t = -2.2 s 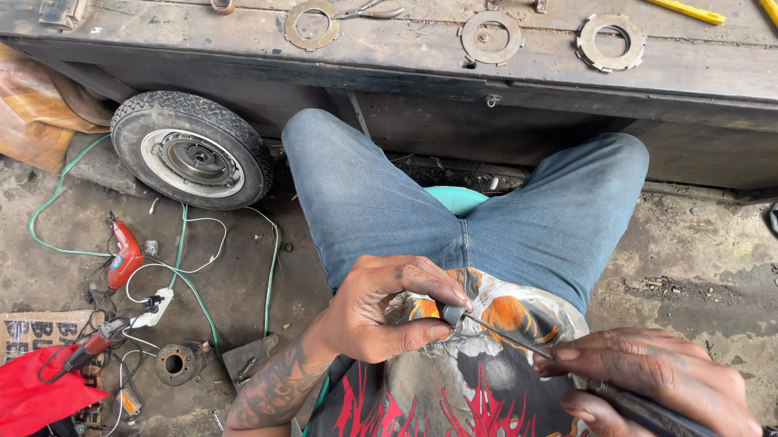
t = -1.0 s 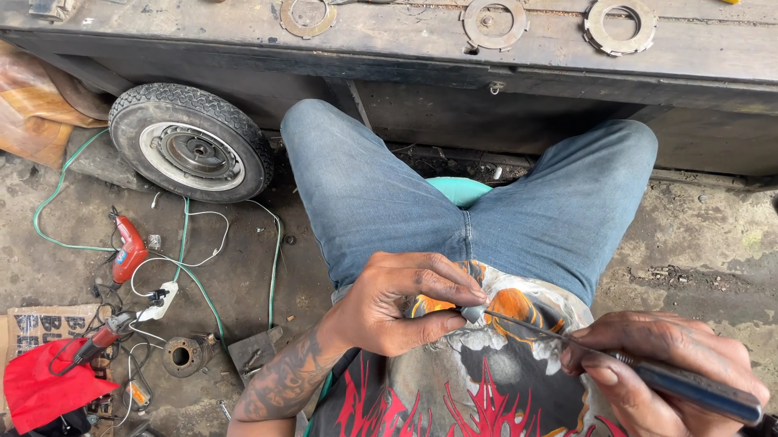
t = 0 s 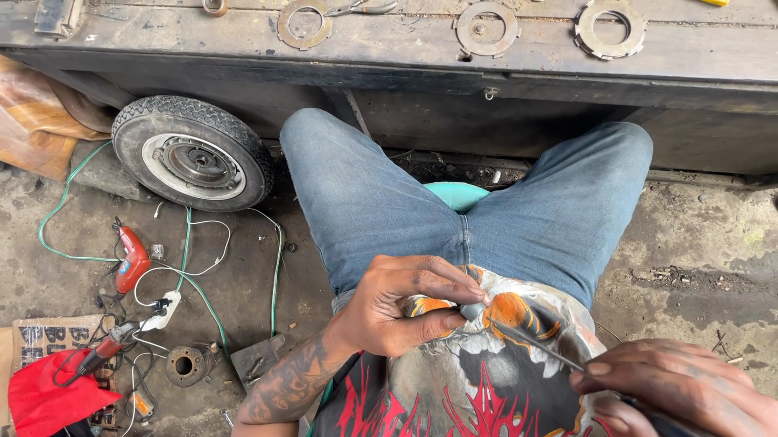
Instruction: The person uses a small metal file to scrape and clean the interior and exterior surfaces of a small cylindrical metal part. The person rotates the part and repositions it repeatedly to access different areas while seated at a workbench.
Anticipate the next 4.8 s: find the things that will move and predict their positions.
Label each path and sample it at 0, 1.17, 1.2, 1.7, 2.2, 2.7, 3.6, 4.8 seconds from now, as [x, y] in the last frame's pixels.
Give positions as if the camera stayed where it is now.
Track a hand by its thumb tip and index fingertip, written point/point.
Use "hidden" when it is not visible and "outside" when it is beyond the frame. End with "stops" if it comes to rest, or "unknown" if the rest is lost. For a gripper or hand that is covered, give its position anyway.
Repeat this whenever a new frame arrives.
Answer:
small cylindrical metal part: [470, 312] [462, 319] [462, 318] [455, 313] [455, 318] [446, 308] [456, 306] [464, 234]
small metal file with dark blue handle: [617, 393] [595, 401] [594, 400] [637, 403] [584, 401] [608, 397] [590, 399] [750, 269]
left hand: [464, 319]/[474, 299] [456, 326]/[470, 309] [456, 326]/[470, 308] [451, 321]/[463, 287] [452, 326]/[460, 298] [429, 310]/[431, 273] [442, 309]/[432, 289] [452, 239]/[466, 214]
right hand: [598, 410]/[589, 370] [571, 410]/[564, 372] [568, 409]/[560, 372] [620, 423]/[610, 386] [545, 421]/[559, 387] [581, 425]/[583, 378] [558, 417]/[559, 379] [755, 272]/[735, 261]

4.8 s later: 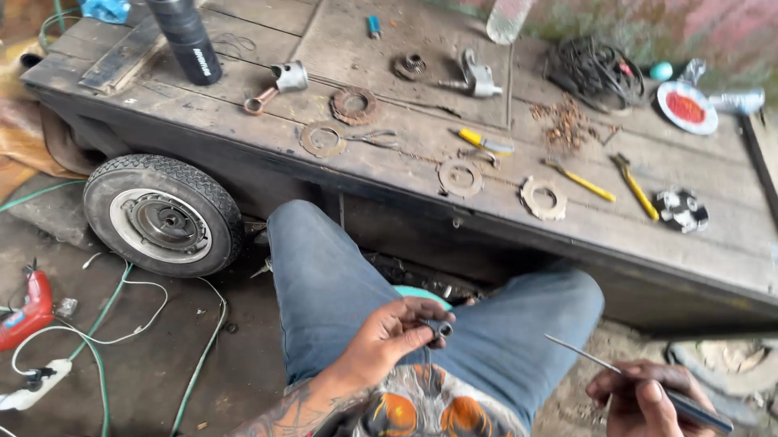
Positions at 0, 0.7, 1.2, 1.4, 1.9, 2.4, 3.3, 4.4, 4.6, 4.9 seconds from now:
small cylindrical metal part: [439, 328] [445, 266] [340, 258] [347, 251] [407, 131] [422, 162] [428, 155] stops
small metal file with dark blue handle: [642, 384] [687, 316] [718, 268] [597, 185] [513, 133] [487, 120] [466, 144] [455, 143] [455, 147] [491, 134]
left hand: [429, 330]/[442, 311] [443, 256]/[451, 252] [334, 253]/[342, 250] [340, 248]/[350, 243] [416, 131]/[421, 126] [426, 163]/[430, 158] [429, 154]/[430, 151] stops

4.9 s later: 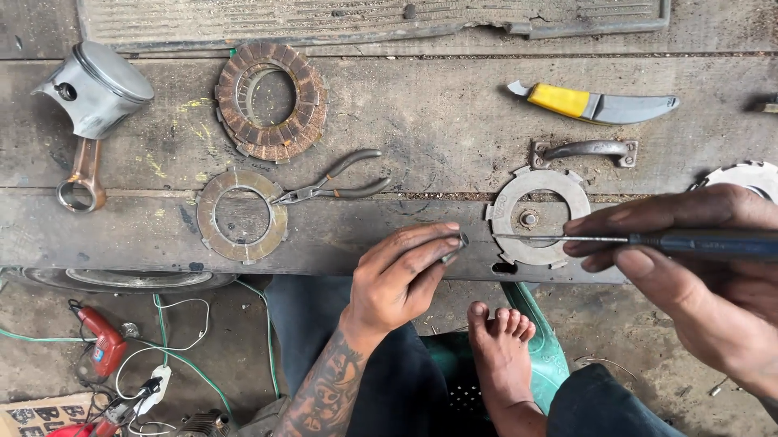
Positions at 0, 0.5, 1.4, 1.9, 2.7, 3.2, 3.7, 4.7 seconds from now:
small cylindrical metal part: [457, 245] [419, 267] [410, 266] [417, 265] [415, 269] [402, 250] [442, 248] [449, 254]
small metal file with dark blue handle: [642, 240] [568, 293] [522, 299] [507, 272] [506, 281] [633, 213] [571, 275] [499, 288]
left hand: [452, 256]/[456, 244] [408, 274]/[390, 276] [399, 274]/[381, 273] [408, 275]/[378, 261] [400, 276]/[378, 259] [391, 259]/[376, 247] [443, 254]/[441, 231] [445, 253]/[451, 233]
right hand: [631, 252]/[620, 224] [559, 314]/[555, 287] [511, 315]/[510, 291] [500, 297]/[493, 263] [501, 312]/[495, 278] [657, 236]/[645, 195] [563, 297]/[561, 261] [492, 311]/[477, 280]

